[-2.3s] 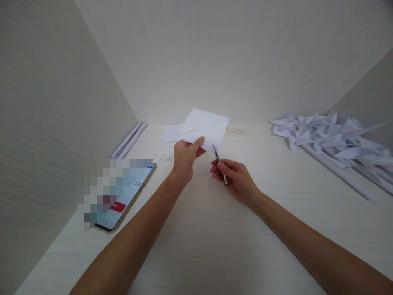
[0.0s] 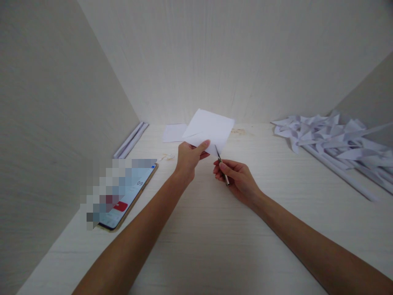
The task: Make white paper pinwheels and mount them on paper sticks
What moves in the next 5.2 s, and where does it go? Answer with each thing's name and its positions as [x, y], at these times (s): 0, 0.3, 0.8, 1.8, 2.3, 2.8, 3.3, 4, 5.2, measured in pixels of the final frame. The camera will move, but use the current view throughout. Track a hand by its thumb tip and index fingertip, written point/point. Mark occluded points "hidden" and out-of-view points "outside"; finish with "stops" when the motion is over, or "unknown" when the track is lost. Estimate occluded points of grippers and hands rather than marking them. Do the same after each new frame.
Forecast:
white paper square with diagonal slits: [209, 130] [210, 130] [213, 129] [216, 130] [219, 132] [219, 134] [218, 136] [204, 130] [206, 147]
small metal thread snips: [222, 166] [222, 165] [222, 166] [223, 164] [224, 164] [224, 164] [225, 163] [222, 164] [233, 159]
left hand: [213, 140]/[209, 140] [213, 142]/[210, 141] [214, 141]/[209, 142] [216, 144]/[211, 148] [218, 146]/[212, 149] [219, 148]/[214, 149] [220, 149]/[215, 150] [207, 142]/[203, 141] [217, 159]/[212, 162]

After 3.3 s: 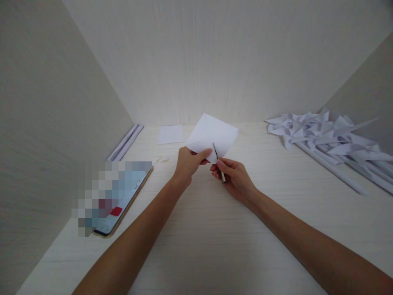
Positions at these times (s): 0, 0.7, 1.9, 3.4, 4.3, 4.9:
white paper square with diagonal slits: [212, 136] [197, 130] [200, 148] [196, 146] [191, 149] [180, 152]
small metal thread snips: [219, 163] [216, 164] [227, 159] [227, 162] [227, 157] [211, 177]
left hand: [214, 149]/[209, 150] [201, 142]/[197, 142] [211, 160]/[207, 162] [211, 158]/[205, 160] [206, 157]/[203, 159] [194, 152]/[196, 156]
right hand: [215, 162]/[213, 167] [212, 163]/[210, 165] [210, 167]/[215, 167] [209, 167]/[212, 172] [216, 157]/[212, 164] [204, 170]/[201, 177]

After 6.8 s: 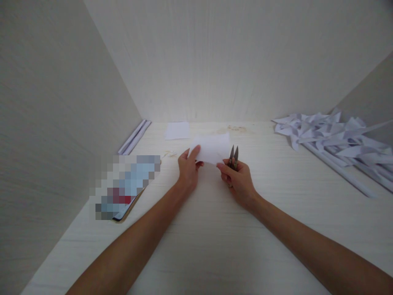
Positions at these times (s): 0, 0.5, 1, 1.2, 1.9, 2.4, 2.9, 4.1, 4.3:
white paper square with diagonal slits: [211, 147] [217, 148] [200, 142] [198, 143] [205, 143] [206, 142] [205, 143] [187, 144] [187, 144]
small metal thread snips: [233, 161] [249, 157] [232, 160] [233, 159] [234, 159] [236, 159] [235, 158] [221, 164] [218, 168]
left hand: [205, 147]/[201, 151] [221, 159]/[218, 154] [210, 151]/[204, 147] [208, 150]/[202, 149] [214, 154]/[208, 147] [215, 154]/[209, 148] [215, 154]/[210, 152] [202, 148]/[201, 147] [202, 147]/[201, 147]
right hand: [217, 164]/[223, 168] [234, 150]/[239, 162] [216, 163]/[216, 167] [217, 163]/[214, 165] [215, 162]/[216, 164] [217, 160]/[219, 165] [218, 159]/[223, 170] [217, 157]/[211, 164] [211, 163]/[208, 169]

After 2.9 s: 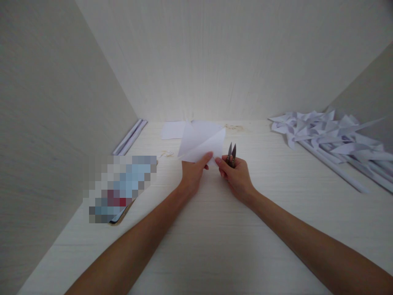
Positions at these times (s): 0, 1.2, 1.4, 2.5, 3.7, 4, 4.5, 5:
white paper square with diagonal slits: [202, 142] [184, 143] [183, 143] [185, 142] [201, 141] [207, 142] [211, 146] [205, 141]
small metal thread snips: [232, 157] [218, 163] [215, 168] [215, 167] [230, 157] [244, 153] [237, 152] [226, 155]
left hand: [212, 153]/[206, 151] [199, 147]/[197, 146] [198, 146]/[198, 147] [201, 147]/[199, 146] [204, 148]/[199, 148] [206, 149]/[204, 151] [214, 153]/[212, 155] [215, 155]/[211, 154]
right hand: [214, 158]/[220, 169] [213, 156]/[208, 163] [208, 163]/[205, 168] [209, 162]/[207, 170] [213, 162]/[219, 165] [228, 153]/[233, 156] [223, 152]/[227, 158] [213, 160]/[219, 167]

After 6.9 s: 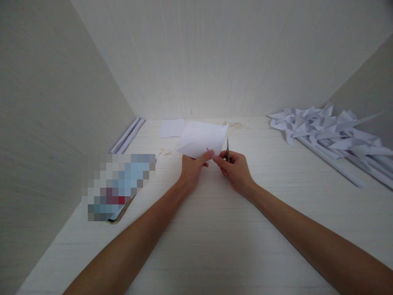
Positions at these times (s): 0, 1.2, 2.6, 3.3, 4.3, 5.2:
white paper square with diagonal slits: [202, 139] [202, 139] [195, 140] [184, 140] [187, 141] [207, 144]
small metal thread snips: [228, 152] [228, 151] [226, 153] [212, 171] [213, 171] [225, 154]
left hand: [214, 150]/[209, 149] [214, 151]/[209, 150] [207, 148]/[203, 149] [199, 143]/[198, 147] [201, 144]/[200, 149] [195, 139]/[200, 141]
right hand: [212, 156]/[218, 163] [212, 157]/[217, 162] [216, 153]/[214, 157] [204, 161]/[203, 172] [205, 162]/[206, 173] [211, 161]/[220, 167]

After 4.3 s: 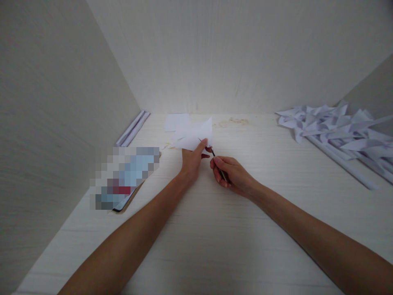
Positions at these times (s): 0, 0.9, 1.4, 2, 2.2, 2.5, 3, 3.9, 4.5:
white paper square with diagonal slits: [193, 135] [214, 139] [223, 141] [226, 132] [218, 139] [210, 135] [198, 133] [204, 133] [207, 133]
small metal thread snips: [219, 166] [233, 150] [256, 142] [251, 144] [248, 144] [232, 149] [231, 150] [235, 148] [236, 146]
left hand: [208, 139]/[206, 144] [202, 134]/[207, 136] [219, 148]/[217, 149] [213, 145]/[219, 143] [221, 146]/[219, 137] [218, 144]/[210, 131] [207, 141]/[199, 131] [218, 144]/[212, 135] [220, 145]/[215, 137]
right hand: [211, 157]/[212, 168] [218, 156]/[226, 163] [239, 139]/[243, 146] [236, 141]/[243, 152] [232, 142]/[240, 154] [216, 156]/[223, 163] [219, 156]/[218, 157] [218, 155]/[221, 155] [218, 153]/[223, 156]

